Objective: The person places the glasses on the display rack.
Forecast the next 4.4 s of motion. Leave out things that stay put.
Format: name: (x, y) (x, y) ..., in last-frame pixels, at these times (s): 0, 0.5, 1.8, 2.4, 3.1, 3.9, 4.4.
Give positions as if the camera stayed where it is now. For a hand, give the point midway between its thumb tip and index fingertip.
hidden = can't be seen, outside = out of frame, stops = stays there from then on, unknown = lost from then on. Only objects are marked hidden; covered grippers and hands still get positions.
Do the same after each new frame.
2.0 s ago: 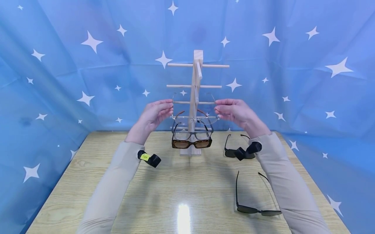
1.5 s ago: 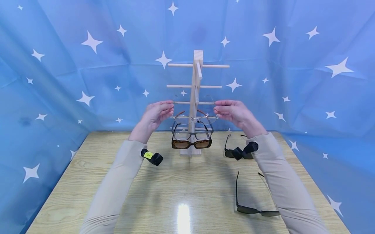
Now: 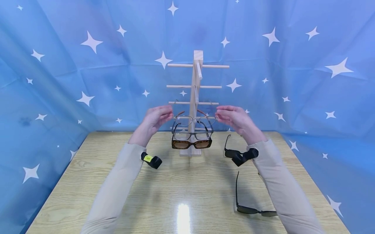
left hand: (176, 108) (175, 119) (201, 162) (220, 180) (235, 194) (242, 194) (243, 195)
right hand: (222, 110) (227, 120) (254, 152) (268, 165) (276, 180) (282, 192) (283, 198)

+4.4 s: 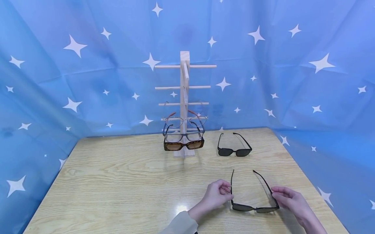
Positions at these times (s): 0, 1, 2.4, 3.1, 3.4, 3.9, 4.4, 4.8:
black sunglasses: (255, 207) (249, 199) (244, 176) (239, 160) (232, 153) (220, 142) (202, 127) (194, 113)
left hand: (237, 193) (233, 184) (224, 159) (215, 145) (208, 139) (192, 127) (175, 112) (167, 99)
right hand: (276, 193) (273, 185) (271, 159) (267, 141) (261, 132) (248, 119) (230, 104) (221, 93)

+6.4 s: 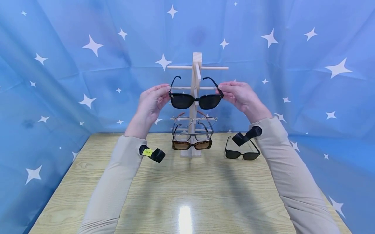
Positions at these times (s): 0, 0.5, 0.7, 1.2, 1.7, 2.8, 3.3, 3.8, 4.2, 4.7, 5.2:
left hand: (174, 86) (174, 87) (174, 88) (174, 91) (171, 100) (186, 130) (198, 138) (210, 147) (220, 153) (230, 163) (231, 158)
right hand: (223, 86) (223, 87) (224, 87) (226, 89) (233, 98) (240, 122) (246, 130) (253, 137) (256, 141) (259, 147) (262, 147)

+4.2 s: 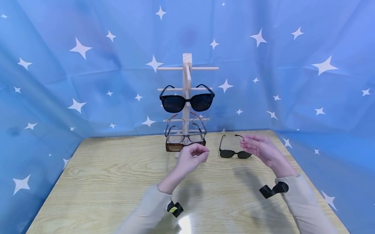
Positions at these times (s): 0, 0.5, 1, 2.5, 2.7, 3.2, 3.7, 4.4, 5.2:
black sunglasses: (236, 153) (236, 153) (236, 153) (235, 153) (235, 155) (239, 160) (243, 165) (253, 165) (265, 159)
left hand: (213, 153) (224, 162) (225, 158) (225, 149) (224, 150) (226, 153) (230, 154) (238, 152) (246, 143)
right hand: (249, 140) (252, 146) (255, 145) (256, 146) (256, 149) (260, 153) (264, 158) (278, 157) (295, 148)

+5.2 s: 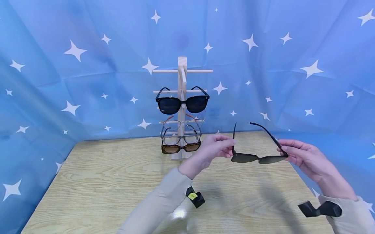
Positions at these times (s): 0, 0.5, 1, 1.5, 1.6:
black sunglasses: (258, 157) (259, 148) (255, 130) (234, 107) (229, 102)
left hand: (240, 143) (240, 131) (231, 112) (209, 88) (202, 84)
right hand: (287, 146) (290, 135) (287, 116) (267, 90) (261, 85)

